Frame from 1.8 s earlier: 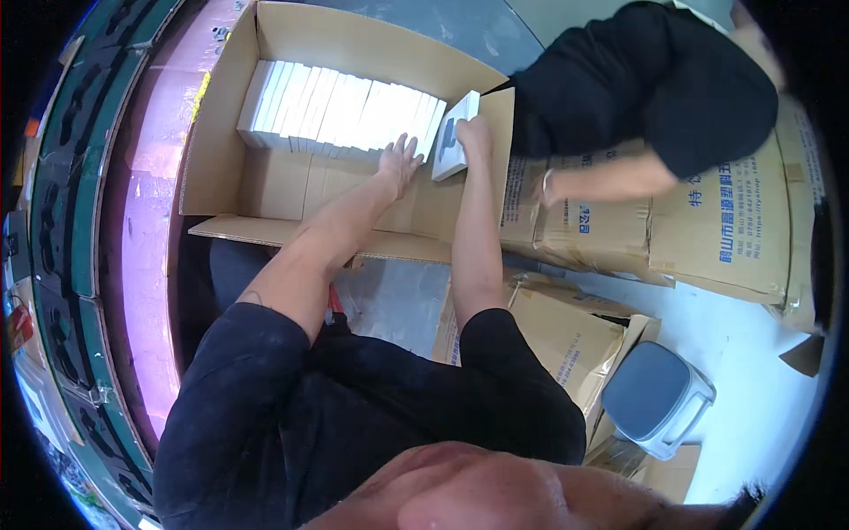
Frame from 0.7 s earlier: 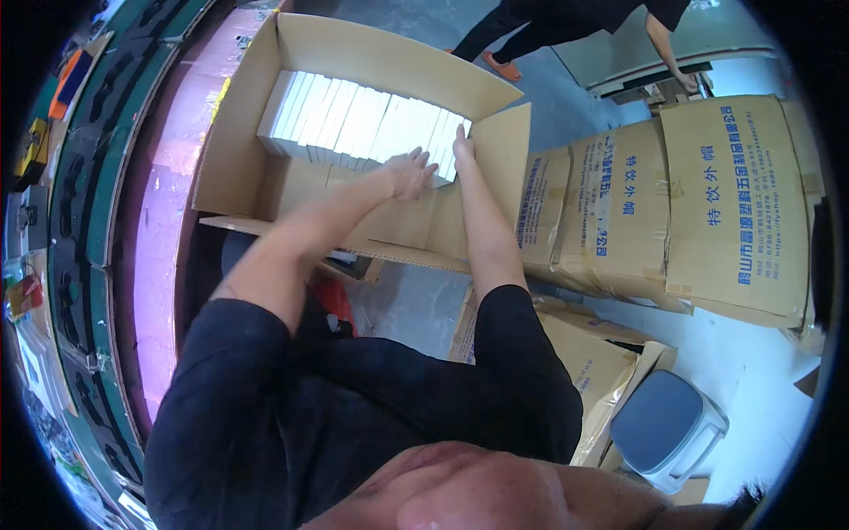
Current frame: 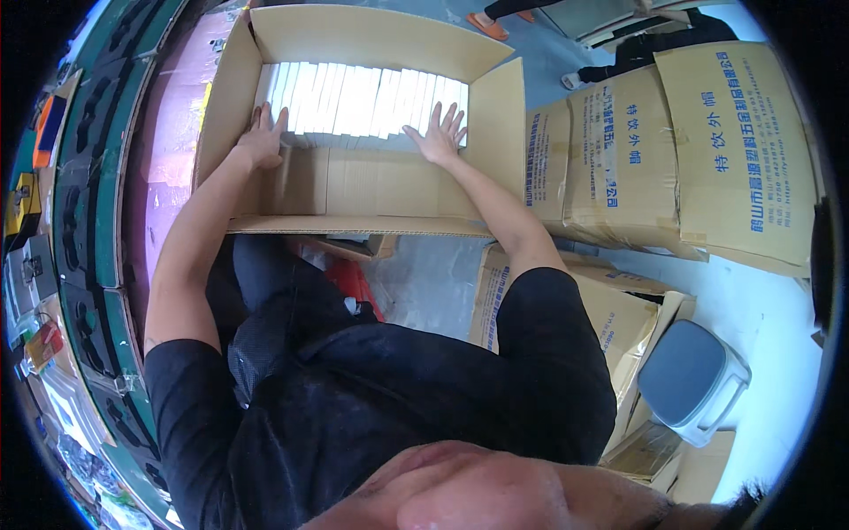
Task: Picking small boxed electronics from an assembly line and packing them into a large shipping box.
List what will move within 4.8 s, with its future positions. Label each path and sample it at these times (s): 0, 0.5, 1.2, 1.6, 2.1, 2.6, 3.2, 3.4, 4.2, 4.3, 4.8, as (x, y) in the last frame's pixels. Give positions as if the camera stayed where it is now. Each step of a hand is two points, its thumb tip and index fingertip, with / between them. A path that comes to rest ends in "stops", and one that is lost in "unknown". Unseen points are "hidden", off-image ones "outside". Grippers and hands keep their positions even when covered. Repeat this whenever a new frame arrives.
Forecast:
left hand: (272, 158)/(282, 108) (276, 157)/(285, 108) (210, 288)/(204, 265) (213, 340)/(195, 317) (220, 331)/(197, 305) (218, 330)/(195, 304) (218, 330)/(197, 303) (219, 329)/(195, 303) (223, 315)/(196, 283) (218, 327)/(194, 303) (76, 437)/(79, 445)
right hand: (401, 129)/(443, 103) (365, 138)/(386, 94) (291, 148)/(282, 106) (371, 95)/(397, 64) (338, 139)/(357, 98) (334, 150)/(349, 102) (328, 153)/(347, 107) (333, 151)/(347, 108) (358, 131)/(372, 105) (351, 131)/(363, 96) (345, 124)/(359, 87)

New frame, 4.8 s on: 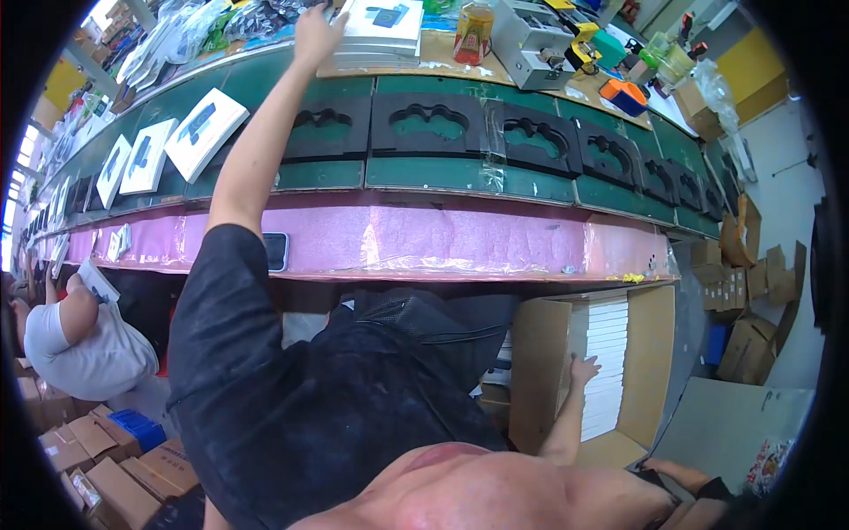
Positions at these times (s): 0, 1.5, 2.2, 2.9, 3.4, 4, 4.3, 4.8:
white product box: (382, 19) (526, 220) (495, 229) (490, 222) (659, 370) (579, 326) (559, 309) (552, 301)
left hand: (353, 16)/(333, 11) (483, 178)/(514, 166) (473, 227)/(488, 212) (464, 197)/(477, 188) (483, 229)/(500, 215) (454, 259)/(460, 249) (452, 258)/(455, 252) (514, 285)/(528, 279)
right hand: (572, 356)/(598, 359) (541, 219)/(563, 176) (504, 245)/(515, 219) (500, 227)/(510, 224) (678, 394)/(693, 380) (578, 324)/(577, 329) (552, 292)/(543, 304) (559, 297)/(547, 305)

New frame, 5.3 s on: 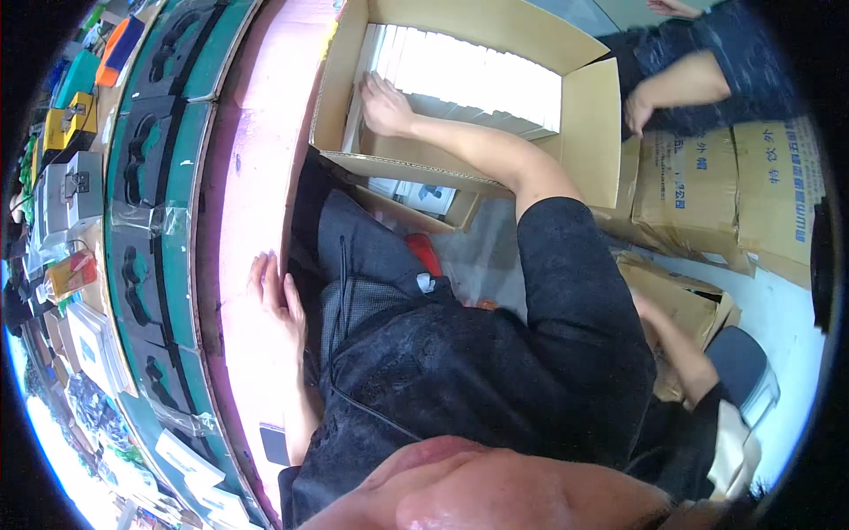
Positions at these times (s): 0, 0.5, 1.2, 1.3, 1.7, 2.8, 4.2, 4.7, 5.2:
white product box: (188, 461) (188, 461) (188, 461) (188, 461) (188, 461) (133, 467) (414, 126) (353, 117) (356, 120)
white product box: (218, 503) (218, 503) (218, 503) (218, 503) (218, 503) (218, 503) (206, 492) (194, 515) (138, 313)
left hand: (282, 277)/(274, 257) (283, 276)/(274, 258) (290, 271)/(279, 254) (290, 269)/(279, 253) (280, 277)/(268, 263) (162, 468)/(152, 478) (208, 485)/(190, 485) (166, 513)/(165, 514) (139, 403)/(114, 384)
right hand: (369, 105)/(366, 79) (369, 106)/(376, 75) (356, 110)/(366, 113) (351, 109)/(358, 107) (327, 120)/(330, 121) (181, 327)/(138, 287) (409, 110)/(424, 107) (338, 119)/(351, 122) (368, 110)/(380, 108)

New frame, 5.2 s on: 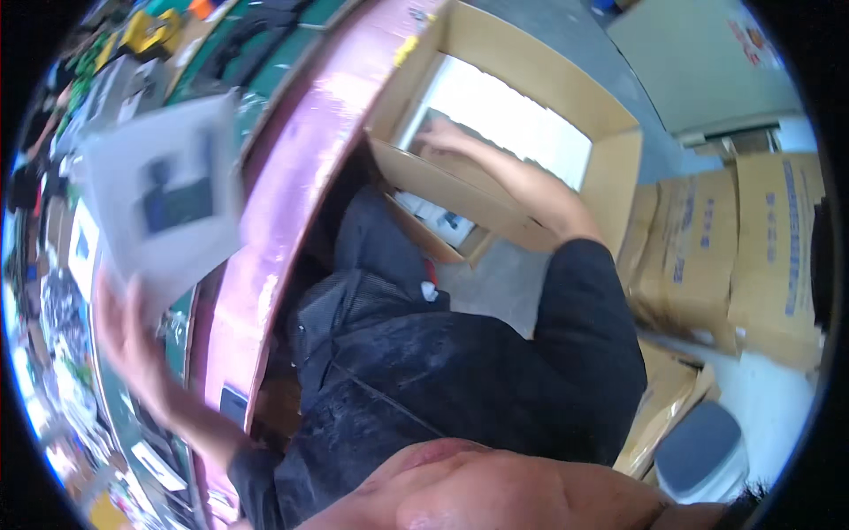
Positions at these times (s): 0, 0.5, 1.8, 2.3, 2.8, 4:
white product box: (170, 201) (383, 31) (417, 133) stops
left hand: (125, 289)/(108, 263) (367, 129)/(361, 64) (265, 278)/(259, 263) stops
right hand: (419, 128)/(429, 131) (390, 81)/(379, 36) (408, 136)/(424, 155) (411, 137)/(421, 122) (416, 138)/(436, 114) (444, 152)/(463, 127)

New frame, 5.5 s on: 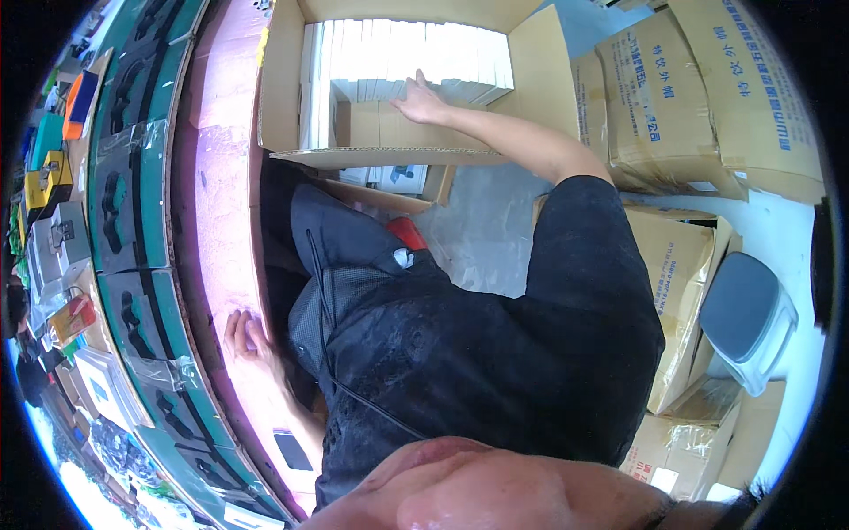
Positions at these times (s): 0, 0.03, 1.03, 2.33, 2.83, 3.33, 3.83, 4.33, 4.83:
white product box: (101, 390) (101, 390) (101, 390) (101, 390) (101, 390) (103, 368) (104, 402) (151, 195) outside
left hand: (250, 321)/(244, 314) (250, 321)/(244, 314) (250, 320)/(244, 312) (251, 324)/(245, 316) (131, 390)/(119, 394) (111, 390)/(128, 397) (123, 440)/(123, 428) (172, 324)/(162, 291) (250, 270)/(248, 261)
right hand: (386, 100)/(414, 78) (389, 101)/(415, 76) (429, 98)/(457, 74) (439, 78)/(465, 75) (430, 22)/(428, 18) (366, 17)/(354, 12) (218, 158)/(200, 153) (168, 137)/(155, 140) outside

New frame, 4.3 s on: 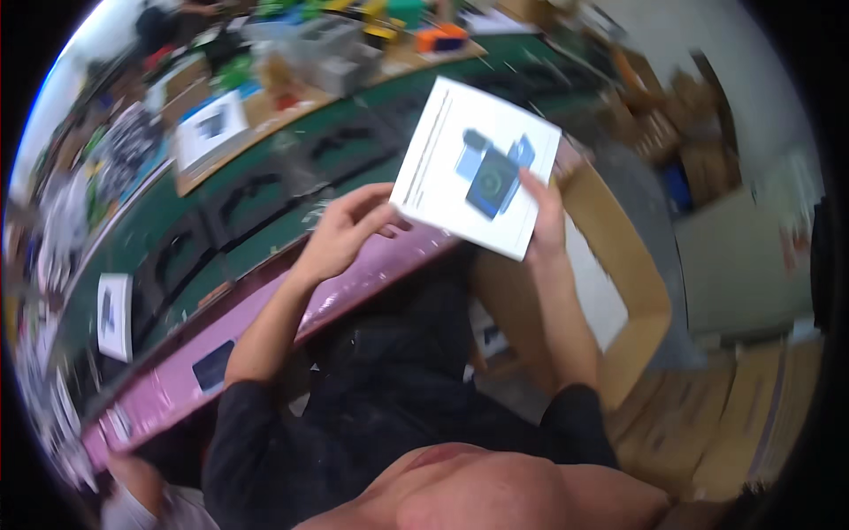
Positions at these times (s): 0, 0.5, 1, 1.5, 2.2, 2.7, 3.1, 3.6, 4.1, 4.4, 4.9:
white product box: (478, 167) (624, 240) (580, 290) (515, 262) (510, 259) hidden hidden hidden (542, 251) stops
white product box: (212, 127) (212, 127) (212, 127) (212, 127) (212, 127) (212, 127) (205, 135) (224, 108) (489, 165) (551, 194) (586, 278)
left hand: (391, 211)/(398, 193) (406, 262)/(408, 257) (401, 262)/(401, 260) (396, 261)/(396, 260) (396, 265)/(396, 265) (235, 136)/(211, 129) (197, 147)/(178, 170) (177, 160)/(185, 153) (428, 186)/(431, 181) (496, 217)/(498, 207) (410, 227)/(412, 225)
right hand: (524, 171)/(505, 155) (653, 257)/(640, 239) (587, 274)/(590, 285) (508, 258)/(514, 270) (501, 259)/(499, 257) (507, 252)/(507, 254) (527, 264)/(528, 269) (546, 226)/(547, 238) (575, 161)/(551, 162) (597, 192)/(579, 191) (597, 271)/(594, 278)

